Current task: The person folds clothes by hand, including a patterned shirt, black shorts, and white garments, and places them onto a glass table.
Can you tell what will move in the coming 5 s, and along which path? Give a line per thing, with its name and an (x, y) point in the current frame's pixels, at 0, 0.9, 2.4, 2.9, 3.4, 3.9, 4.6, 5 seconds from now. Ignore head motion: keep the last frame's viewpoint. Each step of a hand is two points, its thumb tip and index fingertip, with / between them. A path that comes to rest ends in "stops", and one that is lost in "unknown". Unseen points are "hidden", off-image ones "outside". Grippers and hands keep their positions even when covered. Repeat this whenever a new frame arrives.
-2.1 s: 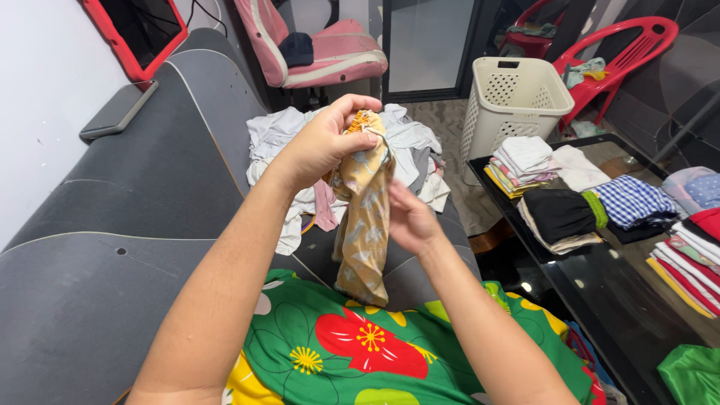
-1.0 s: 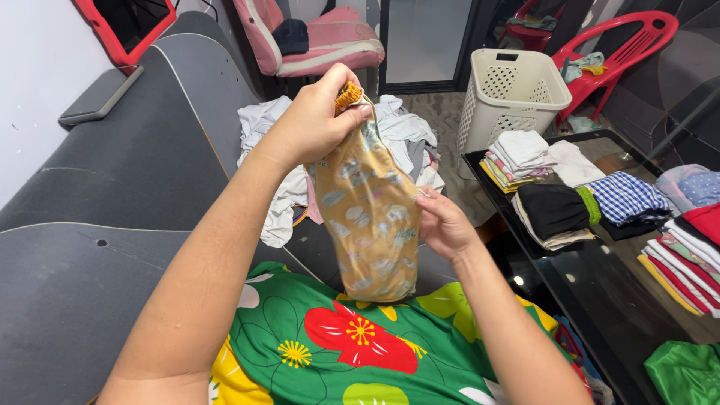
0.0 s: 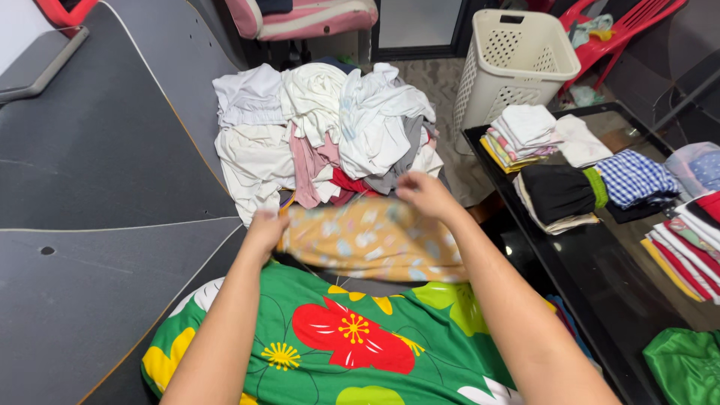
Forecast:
orange patterned shorts: (371, 240) (369, 234) (403, 174) (386, 214) (394, 190) (425, 203) (353, 190) (347, 178)
left hand: (291, 217)/(287, 212) (291, 221)/(274, 215) (310, 104)/(321, 95) (303, 134)/(321, 144) (349, 87)/(342, 109) (404, 135)/(417, 137) (382, 79)/(387, 101) (359, 72)/(365, 91)
right hand: (401, 192)/(403, 183) (448, 191)/(455, 195) (466, 96)/(464, 74) (452, 153)/(437, 143) (472, 66)/(471, 66) (441, 124)/(431, 102) (382, 209)/(358, 235) (395, 182)/(385, 183)

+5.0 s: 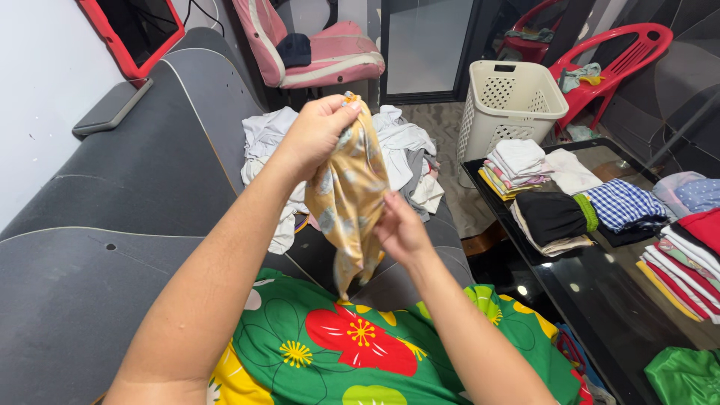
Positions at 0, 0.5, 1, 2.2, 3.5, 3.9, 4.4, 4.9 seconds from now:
orange patterned shorts: (351, 191) (389, 180) (410, 176) (388, 250) (386, 252) (386, 250) (387, 246) (387, 242)
left hand: (357, 105)/(362, 119) (340, 123)/(346, 96) (369, 116)/(362, 106) (325, 244)/(318, 231) (371, 268)/(362, 242) (373, 264)/(362, 238) (374, 223)/(374, 210) (373, 210)/(369, 206)
right hand: (393, 196)/(385, 198) (434, 160)/(434, 142) (468, 155)/(460, 163) (453, 236)/(458, 230) (456, 229)/(462, 229) (459, 222)/(469, 222) (457, 232)/(453, 224) (461, 231)/(459, 219)

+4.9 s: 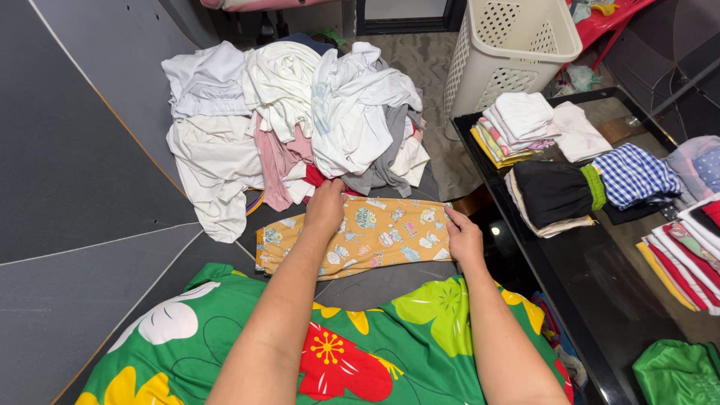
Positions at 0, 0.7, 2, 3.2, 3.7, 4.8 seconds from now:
left hand: (344, 197)/(339, 191) (317, 286)/(312, 260) (323, 254)/(318, 243) (342, 256)/(316, 222) (299, 245)/(273, 220) (280, 240)/(271, 243)
right hand: (449, 222)/(448, 207) (449, 223)/(449, 209) (407, 226)/(410, 217) (389, 234)/(394, 209) (425, 226)/(440, 208) (279, 271)/(285, 236)

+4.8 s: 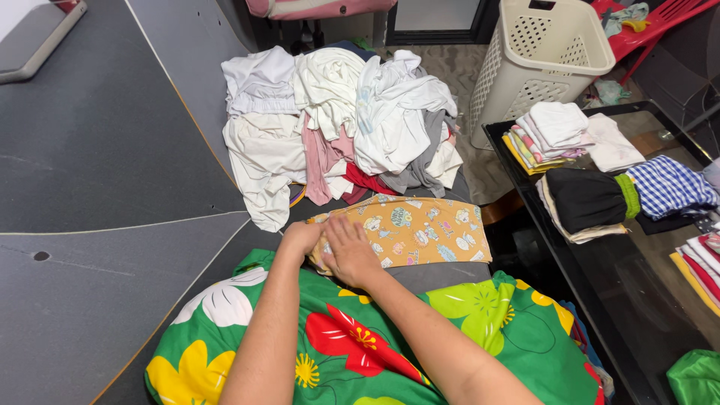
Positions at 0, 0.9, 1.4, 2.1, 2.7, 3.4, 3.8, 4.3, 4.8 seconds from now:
orange patterned shorts: (399, 232) (396, 232) (396, 233) (394, 234) (397, 236) (401, 235) (408, 233) (423, 232) (416, 228)
left hand: (322, 227)/(311, 230) (310, 229)/(306, 233) (314, 233)/(306, 229) (319, 231)/(308, 228) (324, 224)/(308, 229) (323, 213)/(321, 221) (324, 195)/(321, 194) (383, 219)/(382, 210) (398, 238)/(392, 209)
right hand: (323, 254)/(329, 222) (440, 231)/(446, 208) (370, 235)/(376, 208) (376, 204)/(377, 199) (380, 225)/(380, 219) (360, 239)/(375, 214) (347, 242)/(360, 216) (397, 219)/(394, 211) (453, 221)/(469, 212)

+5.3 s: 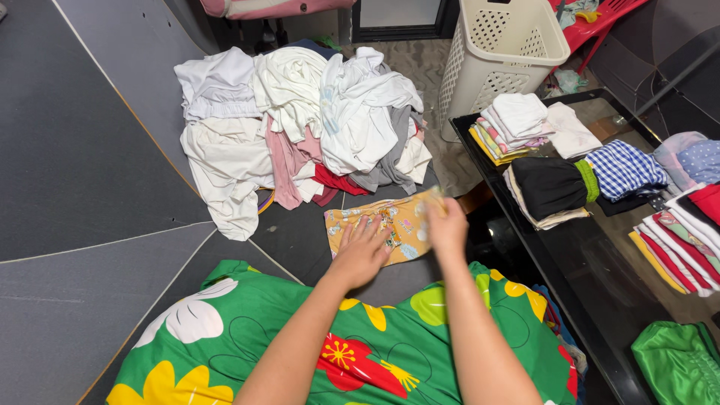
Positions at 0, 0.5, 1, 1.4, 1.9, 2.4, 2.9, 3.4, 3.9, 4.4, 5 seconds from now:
orange patterned shorts: (388, 230) (359, 235) (357, 234) (366, 232) (371, 232) (430, 219) (586, 160) (565, 173) (558, 173) (564, 189) (564, 189)
white long garment with pale blue print: (363, 114) (363, 114) (363, 114) (363, 114) (363, 114) (363, 114) (363, 114) (363, 114) (363, 114) (372, 109) (328, 240)
left hand: (386, 250)/(386, 229) (339, 226)/(325, 217) (343, 225)/(335, 208) (359, 235)/(345, 210) (359, 232)/(344, 208) (385, 237)/(373, 209) (392, 244)/(380, 213) (391, 240)/(380, 210) (388, 243)/(377, 211) (323, 229)/(320, 229) (308, 239)/(309, 233)
right hand: (429, 204)/(436, 201) (376, 226)/(375, 214) (358, 243)/(362, 215) (376, 232)/(391, 205) (367, 222)/(360, 221) (447, 210)/(431, 207) (562, 154)/(585, 133) (537, 155)/(558, 147) (525, 163)/(546, 146) (360, 166)/(366, 154) (338, 306)/(339, 310)

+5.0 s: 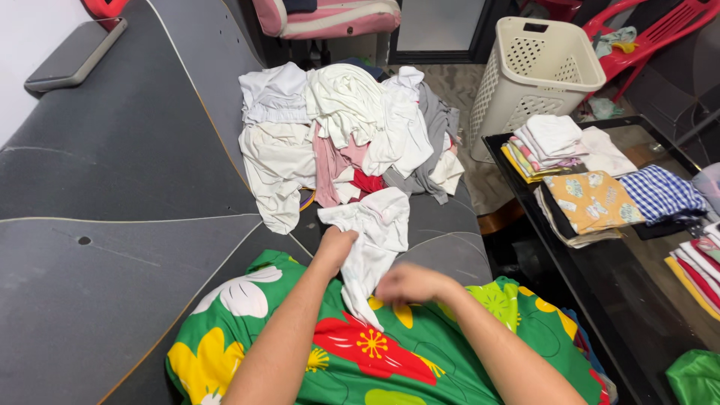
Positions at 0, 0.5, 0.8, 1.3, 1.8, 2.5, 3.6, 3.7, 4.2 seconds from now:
white long garment with pale blue print: (369, 242) (390, 244) (396, 240) (170, 92) (106, 119) stops
small white garment: (398, 133) (398, 133) (398, 133) (398, 133) (398, 133) (406, 128) (419, 274) (419, 273) (418, 244)
left hand: (357, 234)/(357, 230) (376, 258)/(396, 235) (391, 225)/(392, 207) (55, 122)/(49, 114) (326, 200)/(326, 195) (355, 217)/(350, 206) (363, 248)/(352, 230) (367, 242)/(354, 237) (330, 206)/(344, 204)
right hand: (382, 295)/(383, 300) (417, 228)/(404, 196) (425, 198)/(417, 194) (430, 176)/(420, 169) (415, 202)/(410, 203) (426, 151)/(434, 147) (461, 279)/(460, 285) (455, 264)/(457, 277) (474, 248)/(454, 238)

